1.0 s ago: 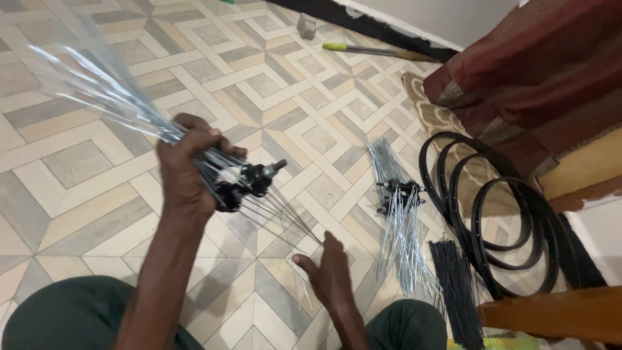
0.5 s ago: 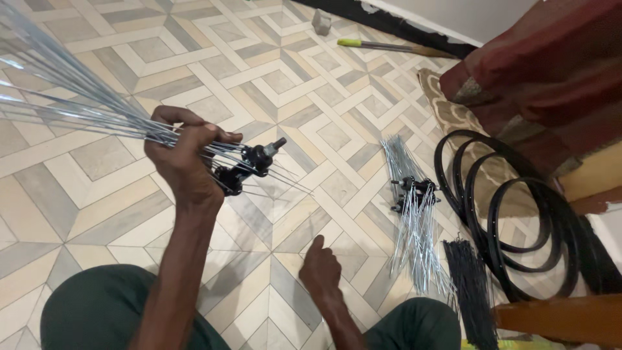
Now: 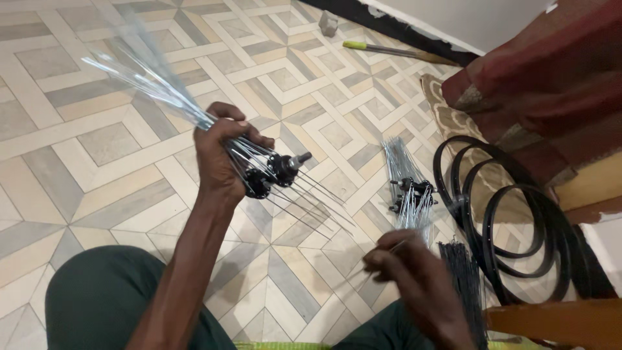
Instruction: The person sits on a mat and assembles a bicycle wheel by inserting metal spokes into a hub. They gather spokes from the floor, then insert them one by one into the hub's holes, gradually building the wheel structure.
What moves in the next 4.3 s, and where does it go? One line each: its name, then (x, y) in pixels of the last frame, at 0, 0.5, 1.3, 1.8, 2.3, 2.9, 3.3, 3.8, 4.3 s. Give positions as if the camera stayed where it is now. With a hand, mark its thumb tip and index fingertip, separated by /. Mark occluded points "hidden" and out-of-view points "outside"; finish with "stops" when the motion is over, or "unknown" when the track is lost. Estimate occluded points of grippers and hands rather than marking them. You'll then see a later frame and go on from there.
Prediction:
black wheel hub with silver spokes: (269, 175) (287, 196) (293, 202) (296, 204) (326, 202) (312, 200) (299, 217) (222, 207) (190, 216)
pair of loose silver spokes: (381, 259) (453, 192) (421, 193) hidden hidden hidden hidden hidden hidden
left hand: (239, 125)/(238, 117) (266, 139)/(268, 129) (278, 146)/(282, 137) (283, 146)/(287, 136) (311, 159)/(310, 143) (295, 138)/(295, 132) (315, 139)/(309, 145) (207, 158)/(197, 161) (171, 178)/(137, 174)
right hand: (382, 252)/(380, 249) (410, 183)/(428, 169) (384, 188)/(391, 183) (319, 239)/(358, 181) (323, 220)/(324, 183) (319, 247)/(342, 202) (287, 272)/(260, 242) (278, 301)/(268, 303) (242, 302)/(237, 296)

